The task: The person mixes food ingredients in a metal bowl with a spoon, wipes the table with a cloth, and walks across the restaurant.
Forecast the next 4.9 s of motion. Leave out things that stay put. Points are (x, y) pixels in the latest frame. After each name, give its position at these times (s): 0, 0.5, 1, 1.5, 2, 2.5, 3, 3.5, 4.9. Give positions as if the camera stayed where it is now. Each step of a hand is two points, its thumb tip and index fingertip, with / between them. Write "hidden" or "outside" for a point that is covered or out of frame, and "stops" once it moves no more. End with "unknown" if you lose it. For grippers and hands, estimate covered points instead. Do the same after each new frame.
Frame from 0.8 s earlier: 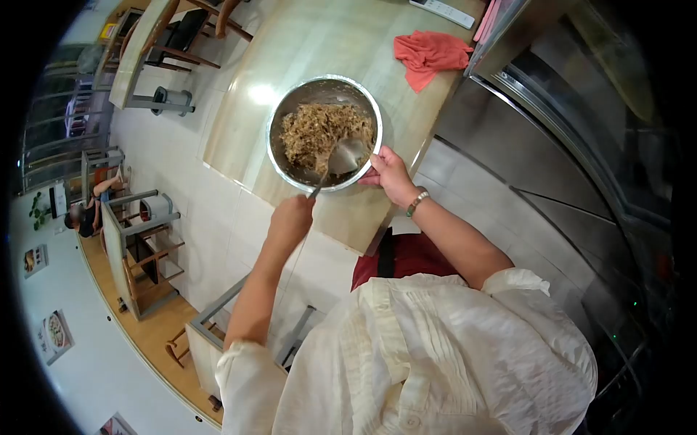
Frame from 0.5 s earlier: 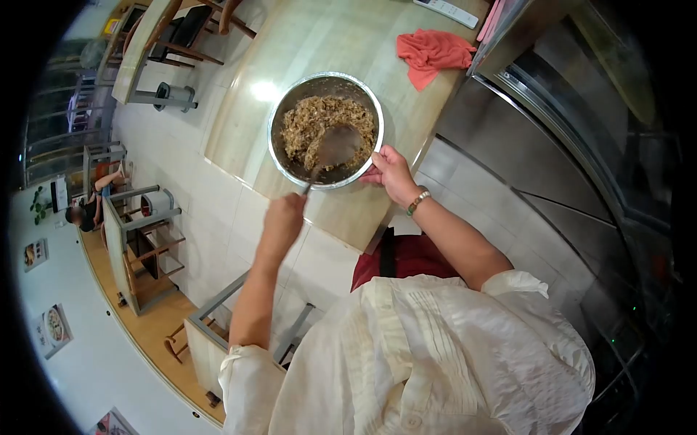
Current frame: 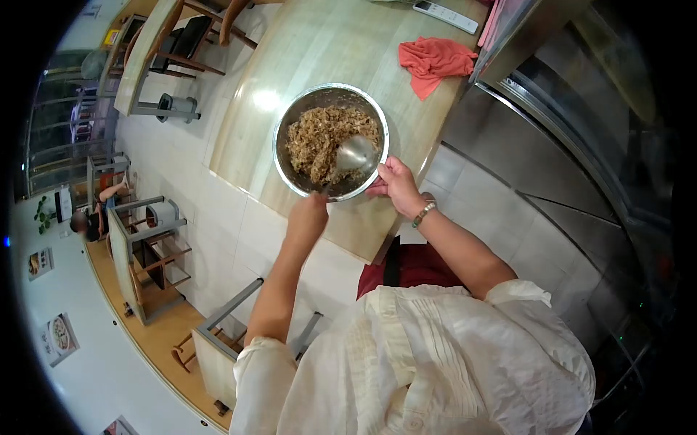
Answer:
metal spoon: (344, 164) (316, 136) (316, 147) (301, 152) (275, 141) (328, 163) (311, 136) (309, 142) (320, 153)
left hand: (325, 199)/(319, 207) (308, 174)/(304, 178) (297, 176)/(292, 188) (284, 193)/(281, 205) (264, 177)/(262, 180) (312, 199)/(305, 207) (294, 170)/(288, 180) (290, 180)/(285, 193) (300, 185)/(294, 198)

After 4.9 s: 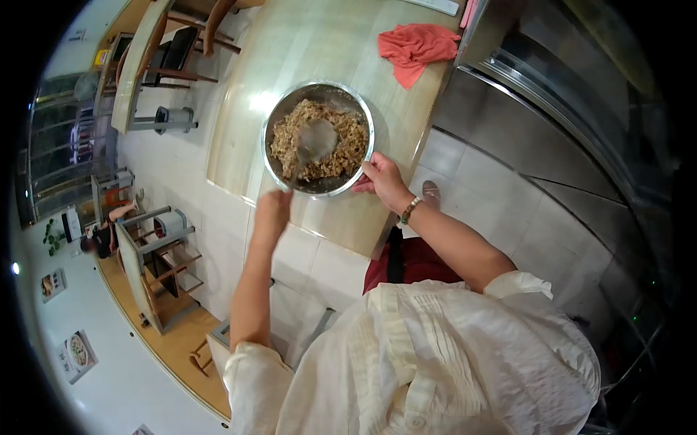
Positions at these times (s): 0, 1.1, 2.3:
metal spoon: (306, 154) hidden (325, 144)
left hand: (289, 189)/(285, 202) (260, 140)/(254, 144) (329, 195)/(316, 175)

